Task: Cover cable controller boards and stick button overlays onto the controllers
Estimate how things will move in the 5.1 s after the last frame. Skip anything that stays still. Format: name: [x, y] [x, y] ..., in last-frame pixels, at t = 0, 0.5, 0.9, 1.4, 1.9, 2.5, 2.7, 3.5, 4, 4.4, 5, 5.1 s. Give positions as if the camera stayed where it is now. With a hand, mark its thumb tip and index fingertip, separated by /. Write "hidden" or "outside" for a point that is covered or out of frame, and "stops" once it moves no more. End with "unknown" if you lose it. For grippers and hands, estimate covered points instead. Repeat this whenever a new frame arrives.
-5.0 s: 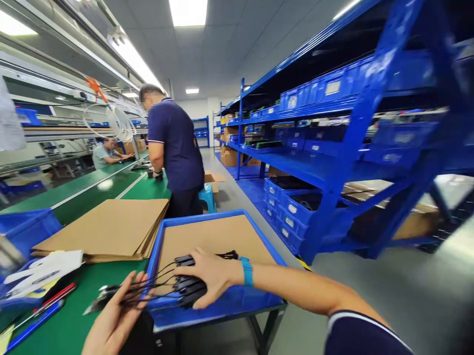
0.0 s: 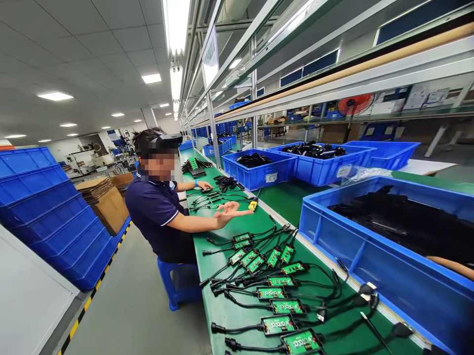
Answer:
left hand: [251, 210]/[254, 208] [303, 289]/[302, 281] unknown

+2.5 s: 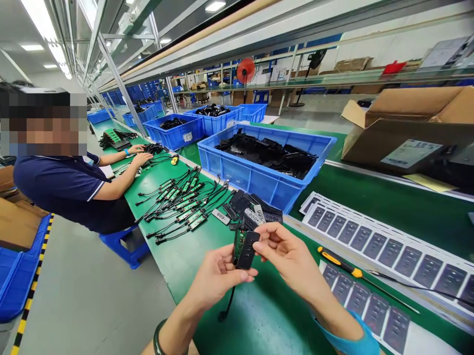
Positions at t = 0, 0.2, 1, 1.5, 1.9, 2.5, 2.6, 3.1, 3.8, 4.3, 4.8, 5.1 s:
cabled controller with green board: [240, 247] [240, 249] [249, 301] [231, 292] stops
black three-button cover: [248, 250] [243, 251] [251, 302] [231, 291] stops
cabled controller with green board: hidden hidden [196, 220] [196, 220] [193, 221] [224, 251] [228, 256] [231, 260] [224, 277] [223, 282] stops
black three-button cover: [251, 245] [251, 245] [251, 245] [251, 245] [246, 240] [233, 256] [232, 259] [232, 258] [224, 276] [223, 281] stops
cabled controller with green board: hidden hidden hidden hidden hidden hidden hidden hidden [192, 216] [194, 219] [204, 226] [219, 241]
black three-button cover: [221, 216] [221, 216] [221, 216] [221, 216] [221, 216] [221, 216] [221, 216] [221, 216] [221, 216] [218, 219] [215, 223] [214, 238]
left hand: [259, 275]/[255, 252] [258, 275]/[256, 258] [240, 313]/[245, 303] [196, 229]/[190, 222] [190, 229]/[192, 232] [234, 274]/[237, 250] [239, 280]/[243, 263] [232, 274]/[240, 266] [216, 285]/[220, 277] [192, 225]/[190, 222] [211, 244]/[215, 230] [227, 271]/[231, 245]
right hand: [253, 240]/[255, 235] [247, 242]/[251, 235] [347, 266]/[346, 269] [258, 255]/[255, 249] [251, 235]/[244, 226] [236, 245]/[241, 243] [235, 248]/[241, 246] [235, 248]/[231, 251] [269, 251]/[274, 249] [225, 231]/[228, 228] [234, 223]/[233, 220] [227, 233]/[234, 234]

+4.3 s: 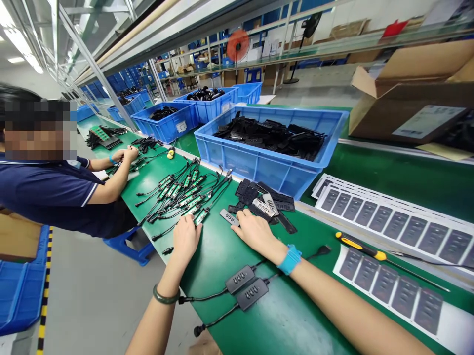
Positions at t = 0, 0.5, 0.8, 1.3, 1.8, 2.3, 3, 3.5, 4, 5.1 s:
cabled controller with green board: [200, 217] [216, 228] [235, 244] [240, 250] [232, 256] [233, 267] stops
black three-button cover: [230, 218] [236, 237] [239, 254] [242, 251] [233, 254] [233, 265] stops
cabled controller with green board: hidden hidden hidden hidden [191, 211] [192, 209] [228, 236] [237, 248] [241, 256] [244, 273]
black three-button cover: hidden hidden hidden hidden hidden [262, 205] [244, 245] [241, 251] [240, 252] [244, 272]
left hand: [199, 223]/[196, 220] [226, 247]/[226, 229] [250, 278]/[248, 245] [238, 263]/[245, 251] [225, 263]/[228, 255] [195, 217]/[190, 211] [239, 258]/[236, 232] [253, 278]/[250, 244] [235, 266]/[243, 254] [193, 208]/[189, 200]
right hand: [234, 226]/[237, 222] [251, 221]/[247, 218] [244, 234]/[251, 234] [247, 239]/[241, 242] [294, 220]/[299, 223] [266, 219]/[259, 217] [250, 232]/[252, 228] [247, 239]/[250, 234] [255, 242]/[244, 239] [269, 206]/[275, 210]

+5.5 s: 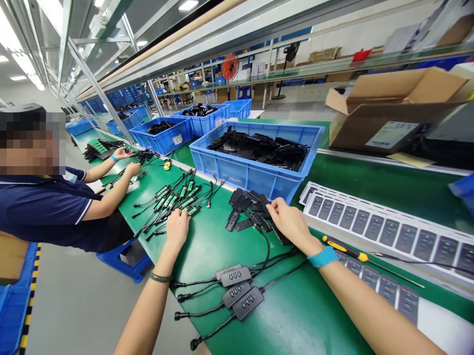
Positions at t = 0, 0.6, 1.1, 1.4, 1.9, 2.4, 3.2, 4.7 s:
cabled controller with green board: [191, 212] [194, 210] [231, 237] [233, 249] [236, 253] [235, 251] [226, 270] [226, 270]
black three-button cover: [276, 225] [252, 227] [238, 248] [237, 255] [237, 254] [235, 250] [226, 268] [226, 268]
cabled controller with green board: hidden hidden hidden hidden hidden hidden [181, 213] [233, 234]
left hand: [188, 216]/[188, 217] [195, 221]/[193, 215] [241, 264]/[239, 237] [249, 274]/[245, 246] [247, 269]/[247, 247] [233, 260]/[241, 252] [209, 247]/[210, 248] [242, 253]/[243, 237]
right hand: [268, 206]/[271, 210] [261, 219]/[258, 212] [243, 231]/[248, 230] [240, 234]/[246, 233] [242, 234]/[251, 236] [242, 237]/[239, 243] [278, 236]/[286, 244] [241, 227]/[244, 221]

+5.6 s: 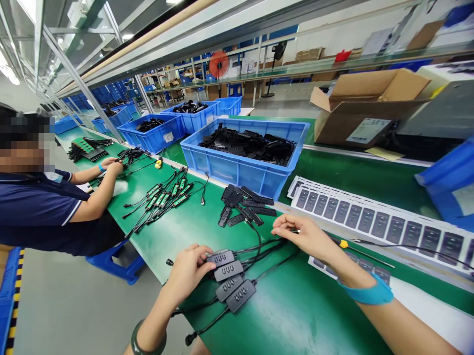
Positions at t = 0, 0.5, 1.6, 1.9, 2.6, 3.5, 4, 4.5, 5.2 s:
cabled controller with green board: hidden [176, 203] [188, 206] [208, 223] [228, 239] [233, 287] [231, 290] stops
black three-button cover: hidden [249, 215] [245, 224] [231, 227] [228, 237] [233, 285] [231, 289] stops
cabled controller with green board: hidden hidden hidden hidden hidden hidden [181, 191] [189, 192] [224, 227]
black three-button cover: hidden hidden hidden hidden hidden hidden [243, 203] [244, 208] [228, 228]
left hand: [213, 263]/[215, 258] [179, 212]/[177, 207] [194, 213]/[191, 208] [222, 242]/[218, 224] [229, 250]/[235, 240] [223, 293]/[219, 281] [186, 200]/[183, 193] [192, 198]/[190, 194] [238, 249]/[236, 230]
right hand: [270, 229]/[275, 232] [258, 221]/[255, 219] [251, 214]/[251, 209] [236, 217]/[237, 211] [232, 225]/[224, 228] [264, 220]/[261, 207] [249, 207]/[243, 206] [256, 202]/[256, 198] [233, 213]/[240, 209]

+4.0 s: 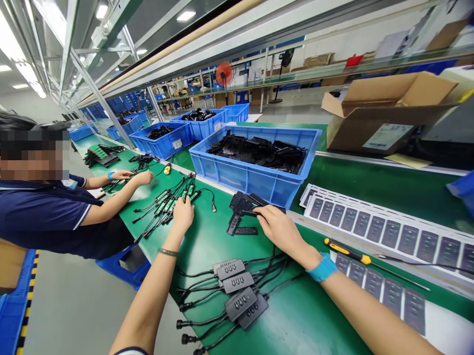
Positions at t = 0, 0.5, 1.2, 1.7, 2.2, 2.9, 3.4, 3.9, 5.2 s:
cabled controller with green board: [190, 197] [197, 199] [234, 236] [241, 244] [232, 281] [234, 285] stops
black three-button cover: [253, 212] [255, 217] [238, 238] [241, 241] [232, 279] [234, 283] stops
cabled controller with green board: hidden hidden hidden hidden hidden [188, 192] [197, 200] [229, 238] [226, 271]
black three-button cover: [246, 231] [246, 231] [246, 231] [246, 231] [246, 231] [251, 234] [266, 227] [241, 243] [226, 269]
left hand: [194, 207]/[191, 199] [201, 205]/[198, 201] [250, 261]/[247, 240] [239, 256]/[245, 252] [228, 294]/[225, 284] [196, 201]/[191, 194] [200, 205]/[197, 200] [249, 268]/[245, 244] [220, 271]/[221, 266]
right hand: [259, 216]/[253, 214] [268, 212]/[267, 208] [245, 223]/[251, 219] [257, 229]/[246, 224] [281, 227]/[291, 240] [260, 236]/[253, 239] [265, 220]/[262, 212] [247, 233]/[249, 224] [267, 231]/[271, 232]

